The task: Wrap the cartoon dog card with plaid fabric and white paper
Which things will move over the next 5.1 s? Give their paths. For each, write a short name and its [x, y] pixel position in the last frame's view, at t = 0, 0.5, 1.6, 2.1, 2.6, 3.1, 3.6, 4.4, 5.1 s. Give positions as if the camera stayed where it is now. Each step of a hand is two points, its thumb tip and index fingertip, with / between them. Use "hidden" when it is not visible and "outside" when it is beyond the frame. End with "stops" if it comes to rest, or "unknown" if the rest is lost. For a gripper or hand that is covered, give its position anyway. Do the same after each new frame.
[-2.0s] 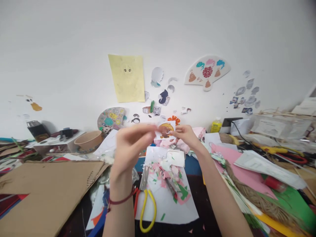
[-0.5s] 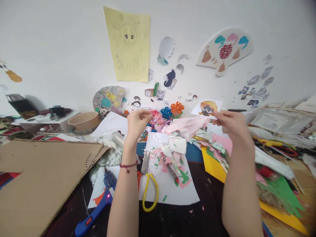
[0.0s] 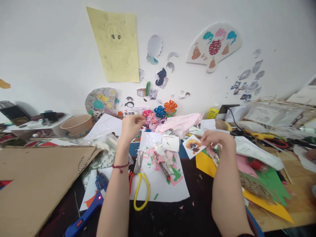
pink cloth: [181, 123] [188, 120] [194, 115] [193, 112] [194, 115] stops
left hand: [144, 121]/[146, 121] [177, 128]/[175, 123] [186, 110]/[189, 111] [166, 130]/[165, 128] [165, 127]/[163, 125] [170, 120]/[169, 120] [173, 122]/[171, 121] [167, 116]/[168, 116] [161, 127]/[164, 127]
right hand: [199, 146]/[202, 145] [198, 133]/[200, 128] [200, 111]/[200, 112] [199, 114]/[206, 109] [203, 117]/[205, 111] [203, 117]/[206, 110] [202, 117]/[209, 109] [203, 118]/[208, 110] [203, 118]/[205, 111]

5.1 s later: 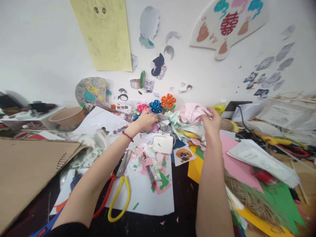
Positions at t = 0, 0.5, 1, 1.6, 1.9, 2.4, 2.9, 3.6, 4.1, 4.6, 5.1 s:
pink cloth: [193, 113] [193, 113] [192, 115] [192, 116] [191, 118] [191, 122] [188, 124] [183, 127] [195, 115] [198, 113] [191, 118]
black and white plaid fabric: [164, 123] [164, 122] [166, 125] [168, 121] [168, 120] [163, 123] [166, 122] [165, 114] [176, 87] [179, 88] [182, 60]
left hand: [154, 125]/[157, 125] [158, 124]/[157, 124] [162, 124]/[162, 126] [162, 108]/[164, 108] [162, 105]/[163, 105] [164, 111]/[167, 111] [154, 118]/[155, 117] [159, 93]/[164, 95] [169, 56]/[174, 57] [174, 53]/[179, 56] [172, 5]/[186, 1]
right hand: [202, 117]/[206, 108] [205, 117]/[209, 109] [202, 117]/[204, 111] [204, 118]/[203, 112] [203, 120]/[201, 110] [169, 120]/[169, 121] unknown

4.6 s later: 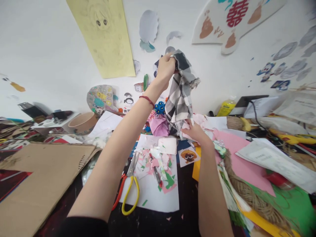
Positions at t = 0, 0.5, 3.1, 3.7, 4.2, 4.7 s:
pink cloth: [197, 123] [188, 133] [188, 133] [188, 133] hidden hidden
black and white plaid fabric: [181, 93] [182, 71] hidden outside [204, 128] [186, 143]
left hand: [175, 58]/[179, 61] [168, 17]/[181, 12] unknown

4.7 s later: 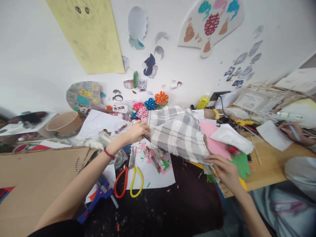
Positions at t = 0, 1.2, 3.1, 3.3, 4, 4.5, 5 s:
black and white plaid fabric: [178, 134] [178, 124] hidden [169, 121] [174, 118] [173, 120] [176, 120]
red and yellow handled scissors: [131, 169] [131, 169] [131, 169] [131, 169] [127, 171] [138, 140] [152, 112]
left hand: [144, 136]/[150, 140] [149, 117]/[149, 119] [103, 185]/[103, 190] [112, 194]/[113, 195] [125, 180]/[121, 183] [139, 140]/[133, 133] [156, 121]/[153, 106]
right hand: [213, 164]/[205, 164] [209, 137]/[210, 135] unknown

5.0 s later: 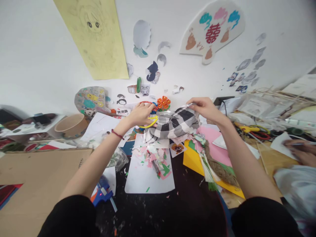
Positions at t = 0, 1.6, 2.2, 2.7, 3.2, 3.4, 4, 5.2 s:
black and white plaid fabric: [176, 125] [177, 124] [176, 125] [177, 125] [182, 126] [184, 126] [181, 126] [187, 126]
red and yellow handled scissors: [154, 117] [165, 108] [170, 112] [169, 113] [169, 127] [174, 134] [175, 139] [178, 126]
left hand: [157, 125]/[154, 110] [163, 113]/[165, 104] [168, 115]/[171, 109] [167, 114]/[168, 111] [172, 136]/[167, 124] [175, 138]/[171, 131] [179, 145]/[174, 136] [178, 130]/[175, 124]
right hand: [188, 107]/[186, 107] [191, 108]/[194, 111] stops

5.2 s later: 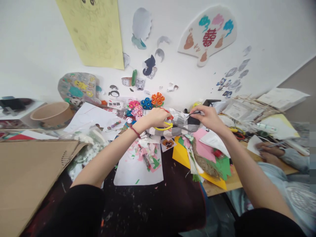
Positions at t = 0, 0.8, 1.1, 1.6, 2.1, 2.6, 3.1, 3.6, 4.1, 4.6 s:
black and white plaid fabric: [179, 122] [175, 121] [175, 121] [174, 119] [168, 118] [167, 118] [166, 119] [164, 120] [170, 123] [170, 123]
red and yellow handled scissors: [170, 122] [170, 132] [172, 133] [175, 133] [175, 133] [177, 133] [180, 132] [183, 130] [166, 136] [173, 107]
small plaid fabric piece: hidden hidden hidden hidden hidden hidden hidden hidden [197, 118] [222, 128]
left hand: [170, 126]/[168, 120] [174, 135]/[165, 132] [178, 135]/[170, 130] [178, 134]/[172, 129] [178, 134]/[172, 131] [179, 134]/[173, 130] [182, 134]/[175, 131] [186, 129]/[177, 130] [163, 136]/[163, 133] [165, 108]/[167, 106]
right hand: [191, 115]/[191, 114] [195, 113]/[195, 112] [194, 112]/[194, 110] [191, 111]/[192, 110] [188, 110]/[188, 109] [187, 108]/[188, 107] [187, 107]/[188, 105] [189, 103]/[191, 101] [204, 114]/[205, 111] [228, 125]/[232, 120]

